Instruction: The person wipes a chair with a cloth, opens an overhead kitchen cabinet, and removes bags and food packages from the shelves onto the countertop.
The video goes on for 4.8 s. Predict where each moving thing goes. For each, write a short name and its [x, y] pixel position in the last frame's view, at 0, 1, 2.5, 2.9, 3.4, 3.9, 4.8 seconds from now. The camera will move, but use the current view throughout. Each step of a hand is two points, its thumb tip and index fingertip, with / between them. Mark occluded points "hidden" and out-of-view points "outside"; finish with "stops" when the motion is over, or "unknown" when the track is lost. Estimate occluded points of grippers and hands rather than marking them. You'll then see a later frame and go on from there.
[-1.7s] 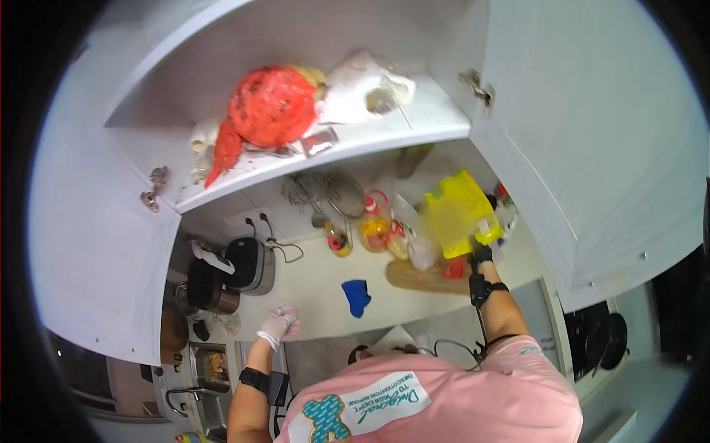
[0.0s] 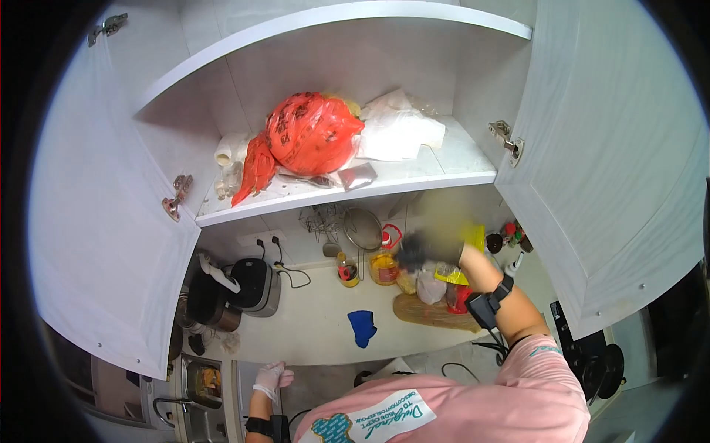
large red printed plastic bag: [313, 133] [313, 133] [308, 122] [290, 109] [297, 204] [268, 248] [360, 358]
left hand: [282, 360]/[284, 360] [264, 387]/[268, 388] [254, 344]/[261, 344] [242, 314]/[261, 309] [228, 286]/[252, 254] [212, 326]/[223, 300] [316, 359]/[317, 359]
right hand: [404, 257]/[406, 258] [416, 115]/[423, 103] [305, 95]/[314, 85] [277, 63]/[284, 56] [284, 161]/[287, 144] [255, 220]/[254, 201] [345, 345]/[347, 336]

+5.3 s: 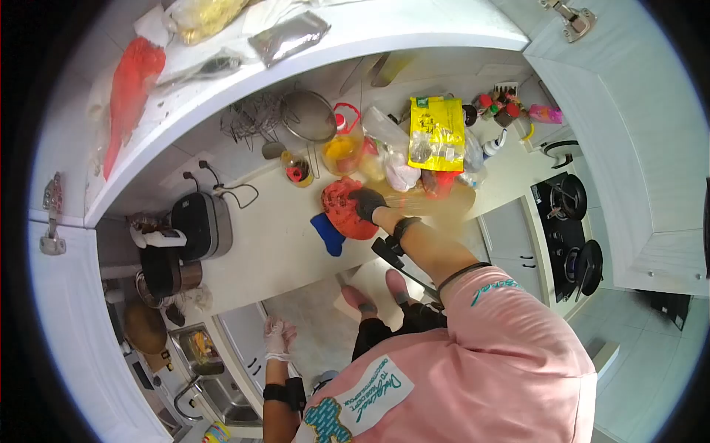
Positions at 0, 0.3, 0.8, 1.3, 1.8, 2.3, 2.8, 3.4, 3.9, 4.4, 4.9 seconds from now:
clear bag of yellow food: [205, 16] [205, 16] [205, 4] outside [434, 247] [478, 211] hidden hidden [396, 140] stops
left hand: [278, 317]/[271, 315] [283, 286]/[276, 280] [262, 293]/[263, 289] [250, 342]/[254, 340] [269, 312]/[274, 309] [281, 324]/[282, 321] [290, 351]/[291, 345] [288, 347]/[289, 343] [279, 364]/[282, 362] [276, 372]/[278, 370] [283, 385]/[288, 383]
right hand: [355, 204]/[351, 192] [350, 208]/[343, 201] outside unknown

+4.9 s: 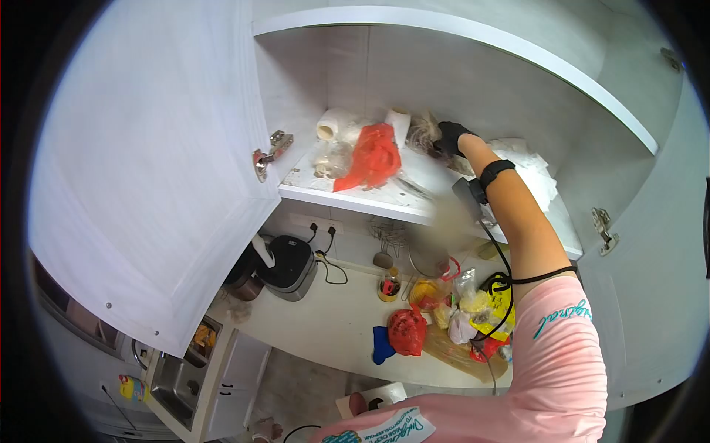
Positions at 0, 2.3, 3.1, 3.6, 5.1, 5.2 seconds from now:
small red plastic bag: [373, 157] [373, 157] [373, 157] [373, 157] [381, 147] [384, 143]
clear bag of beige food: hidden [473, 147] [477, 113] [401, 235] hidden hidden
left hand: [271, 414]/[274, 416] [230, 371]/[235, 377] [252, 376]/[258, 377] [338, 333]/[342, 316] [272, 335]/[280, 336] [287, 312]/[298, 311]
right hand: [436, 144]/[439, 126] [466, 170]/[463, 168] [498, 116]/[490, 118] [432, 253]/[422, 238] [388, 135]/[397, 137] [395, 133]/[402, 132]

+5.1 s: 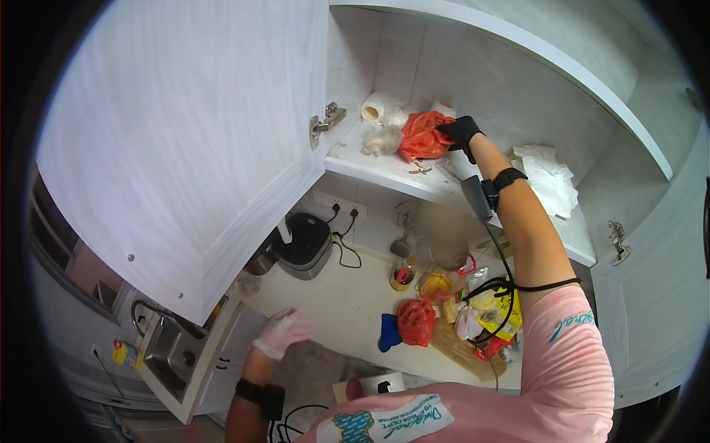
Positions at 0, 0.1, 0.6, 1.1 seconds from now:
small red plastic bag: [426, 135] [426, 133] [446, 125] [430, 140]
left hand: [297, 309]/[304, 311] [323, 284]/[331, 285] [383, 187]/[410, 202] [363, 206]/[401, 217]
right hand: [435, 125]/[442, 128] [439, 124]/[445, 124] [453, 99]/[458, 101] [444, 103]/[444, 108]

